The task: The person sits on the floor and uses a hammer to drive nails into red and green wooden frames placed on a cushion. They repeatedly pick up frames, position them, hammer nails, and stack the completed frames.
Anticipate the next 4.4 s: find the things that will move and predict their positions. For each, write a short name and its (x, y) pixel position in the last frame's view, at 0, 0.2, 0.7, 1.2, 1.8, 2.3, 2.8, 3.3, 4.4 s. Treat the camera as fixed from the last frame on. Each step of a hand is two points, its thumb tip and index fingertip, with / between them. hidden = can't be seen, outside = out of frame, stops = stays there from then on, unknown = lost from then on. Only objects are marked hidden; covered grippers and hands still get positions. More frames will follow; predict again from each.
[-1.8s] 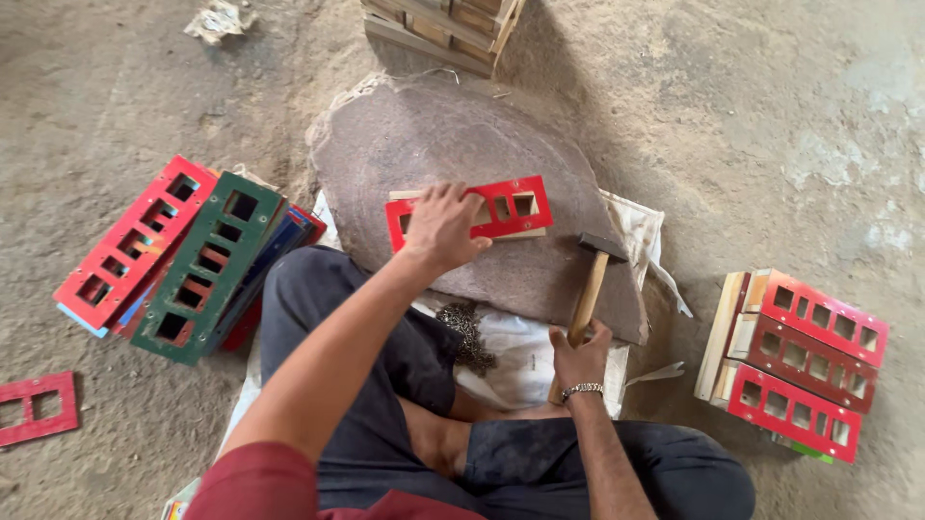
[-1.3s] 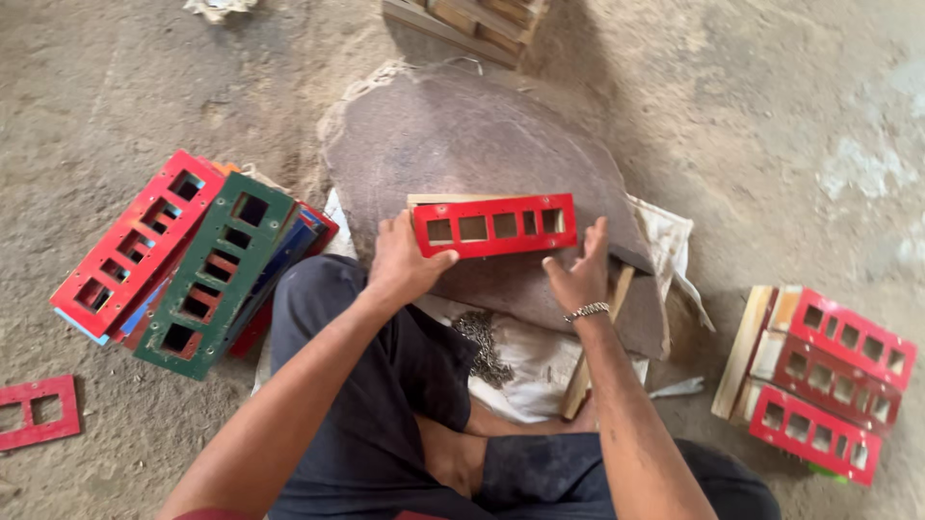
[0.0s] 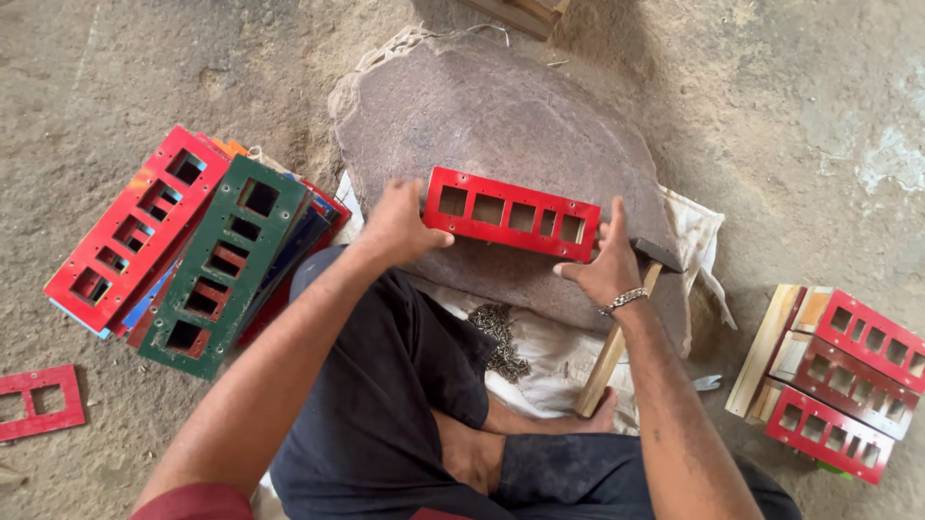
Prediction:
hammer with wooden handle: (626, 318) (626, 318) (626, 318) (611, 305) (610, 305) (606, 304) (606, 305) (605, 309) (604, 278)
small metal nail: hidden hidden hidden hidden hidden hidden hidden (531, 191) (552, 202)
left hand: (448, 242)/(423, 194) (454, 241)/(437, 210) (489, 282)/(482, 265) (474, 330)/(479, 329) (467, 328)/(470, 323) (459, 329)/(460, 329) (504, 304)/(508, 300) (529, 190)/(532, 183) (548, 203)/(558, 190)
right hand: (554, 269)/(623, 196) (551, 265)/(623, 198) (574, 310)/(626, 260) (559, 336)/(612, 299) (562, 331)/(615, 297) (559, 334)/(609, 301) (557, 333)/(608, 301) (551, 332)/(590, 303) (563, 326)/(601, 285)

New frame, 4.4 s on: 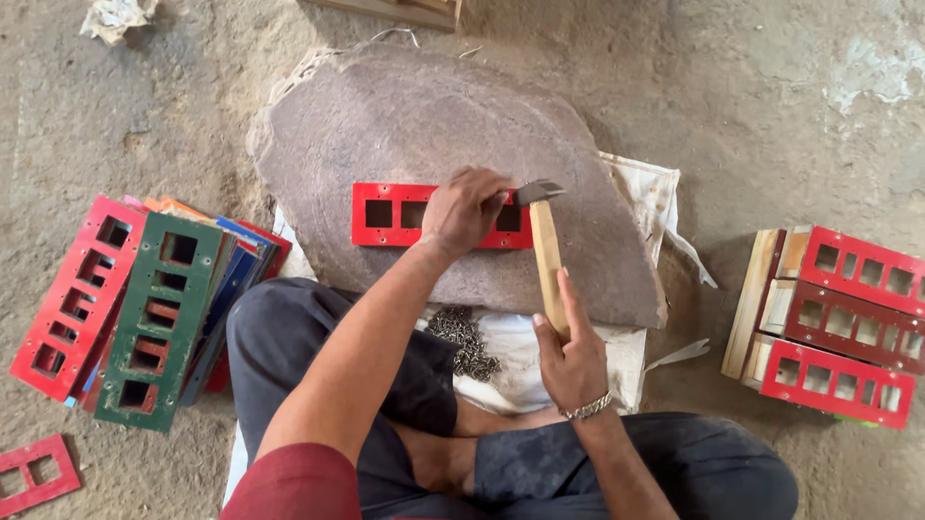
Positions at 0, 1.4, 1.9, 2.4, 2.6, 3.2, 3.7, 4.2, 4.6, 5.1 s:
red panel with rectangular cutouts: (441, 215) (441, 215) (441, 215) (441, 215) (441, 215) (441, 215) (441, 215) (444, 217) (463, 219) (465, 218)
open wooden box frame: hidden hidden hidden hidden hidden hidden hidden (444, 222) (464, 223) (465, 221)
hammer with wooden handle: (549, 263) (552, 254) (551, 260) (610, 267) (582, 218) (555, 252) (582, 257) (618, 288) (613, 290) (612, 284)
left hand: (505, 193)/(511, 177) (507, 195)/(497, 138) (502, 197)/(491, 135) (494, 191)/(494, 138) (496, 194)/(496, 140) (496, 191)/(498, 139) (496, 187)/(497, 139) (381, 241)/(399, 147) (413, 234)/(434, 142) (464, 325)/(466, 321)
right hand: (536, 316)/(565, 268) (543, 308)/(564, 262) (540, 313)/(564, 265) (566, 300)/(566, 296) (561, 299)/(595, 258) (542, 301)/(567, 261) (563, 315)/(601, 271) (598, 313)/(616, 281) (601, 306)/(614, 276) (597, 302)/(609, 274)

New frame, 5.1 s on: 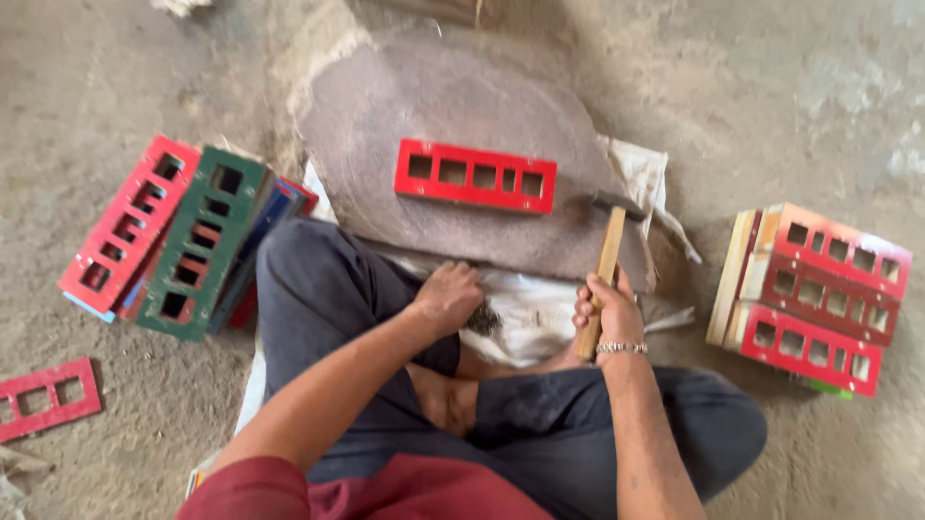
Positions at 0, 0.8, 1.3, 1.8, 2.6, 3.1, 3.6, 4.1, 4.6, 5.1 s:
hammer with wooden handle: (606, 264) (609, 269) (613, 275) (545, 265) (498, 204) (497, 200) (502, 208) (559, 146) (518, 231) (516, 249)
small metal nail: hidden hidden (436, 155) (453, 157) (459, 153) (459, 154) (455, 156) stops
left hand: (466, 303)/(468, 300) (430, 174)/(434, 169) (433, 157)/(436, 153) (448, 161)/(451, 156) (455, 159)/(441, 121) (454, 162)/(437, 122) (452, 163)/(432, 118) (455, 162)/(441, 113) (451, 164)/(446, 129) (443, 163)/(442, 162)
right hand: (592, 280)/(603, 258) (593, 283)/(605, 260) (592, 296)/(620, 263) (528, 321)/(561, 274) (497, 257)/(512, 202) (498, 257)/(511, 200) (500, 263)/(516, 204) (535, 234)/(581, 173) (508, 288)/(533, 236) (504, 303)/(531, 251)

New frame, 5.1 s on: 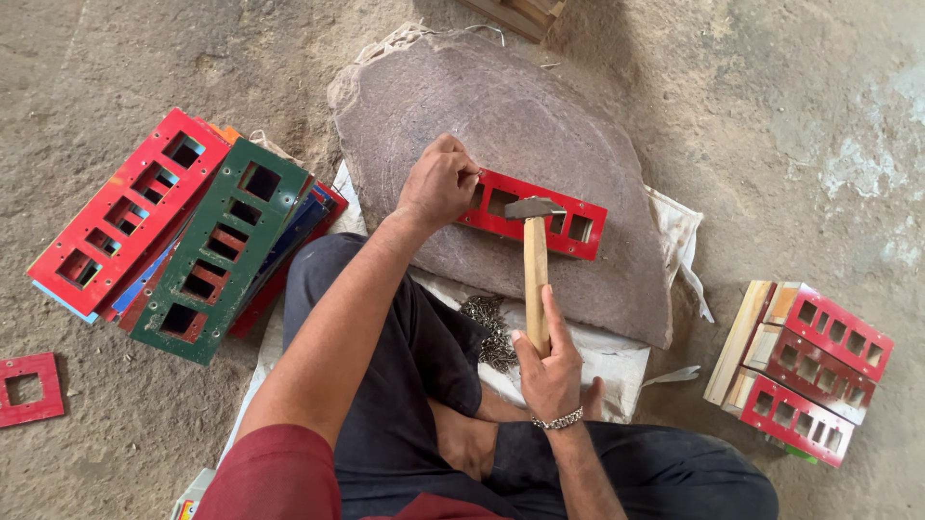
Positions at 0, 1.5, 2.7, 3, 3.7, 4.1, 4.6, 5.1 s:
hammer with wooden handle: (536, 282) (535, 297) (538, 279) (530, 251) (528, 232) (533, 228) (532, 238) (553, 219)
left hand: (470, 176)/(469, 175) (466, 150)/(461, 148) (482, 176)/(485, 172) (481, 176)/(487, 171) (480, 172)/(477, 132) (480, 173)/(473, 130) (477, 177)/(468, 121) (468, 173)/(467, 119)
right hand: (516, 335)/(551, 286) (514, 347)/(547, 302) (518, 334)/(552, 287) (516, 308)/(546, 256) (516, 286)/(541, 234) (519, 286)/(546, 236) (518, 291)/(547, 237) (532, 266)/(566, 224)

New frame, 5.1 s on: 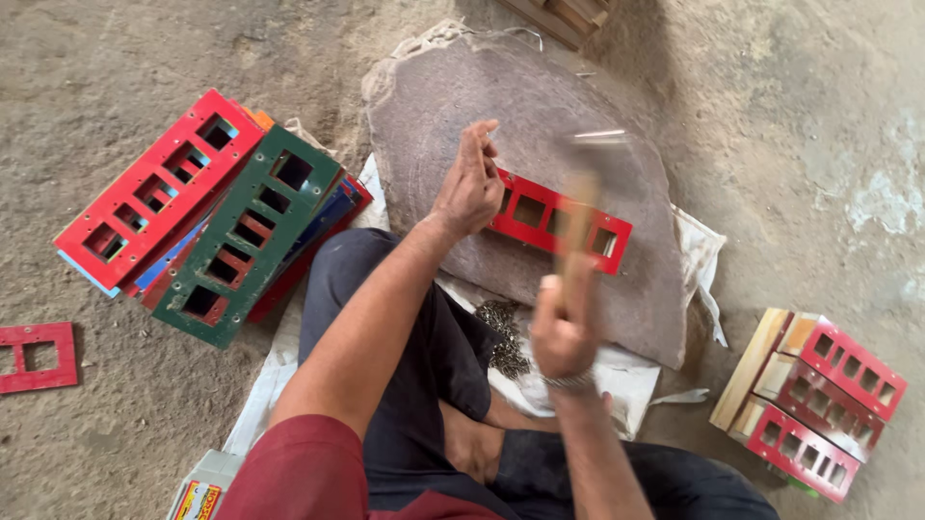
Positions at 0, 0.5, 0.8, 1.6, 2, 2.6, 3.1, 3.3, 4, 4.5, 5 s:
red panel with rectangular cutouts: (551, 221) (551, 221) (551, 221) (551, 221) (539, 204) (506, 200) (503, 221) stops
open wooden box frame: (551, 224) (551, 224) (551, 224) (551, 224) (540, 208) (515, 210) (522, 235) (522, 235) (522, 235) (522, 235) hidden
hammer with wooden handle: (577, 231) (620, 255) (600, 206) (574, 278) (657, 330) (612, 326) (612, 322) (610, 320) (574, 303) (584, 307) (582, 311)
left hand: (491, 174)/(495, 121) (492, 172)/(489, 117) (490, 171)/(488, 121) (496, 177)/(497, 125) (501, 221)/(529, 152) (481, 217)/(502, 159) (504, 281)/(531, 244) (480, 350)/(491, 335) (500, 341)/(496, 331) (518, 214)/(519, 208) (525, 202)/(523, 196)
right hand: (549, 276)/(590, 237) (562, 281)/(562, 278) (558, 282)/(603, 248) (552, 322)/(588, 285) (623, 363)/(670, 333) (586, 346)/(625, 314) (585, 342)/(624, 309) (583, 343)/(622, 311) (553, 343)/(586, 303) (558, 340)/(596, 304) (557, 352)/(592, 314)

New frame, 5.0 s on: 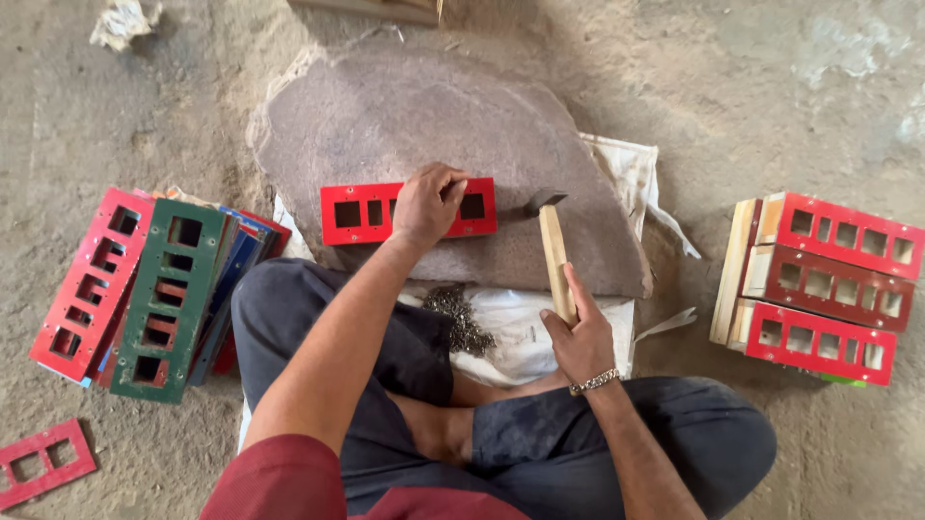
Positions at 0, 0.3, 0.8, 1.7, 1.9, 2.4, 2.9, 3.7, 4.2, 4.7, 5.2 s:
hammer with wooden handle: (558, 269) (562, 263) (532, 255) (523, 241) (523, 241) (523, 235) (532, 239) (596, 190) (517, 240) (593, 283) (593, 272)
left hand: (464, 184)/(462, 179) (475, 188)/(474, 183) (479, 186)/(480, 181) (475, 184)/(462, 148) (473, 187)/(462, 147) (475, 184)/(460, 146) (470, 184)/(454, 142) (465, 185)/(459, 147) (461, 184)/(457, 155) (502, 305)/(511, 292) (489, 325)/(493, 319)
right hand: (545, 317)/(570, 269) (545, 312)/(574, 262) (525, 306)/(547, 258) (516, 295)/(535, 241) (520, 296)/(540, 242) (519, 293)/(538, 240) (521, 290)/(547, 237) (551, 271)/(596, 231) (515, 280)/(536, 236) (576, 309)/(610, 265) (572, 299)/(606, 258)

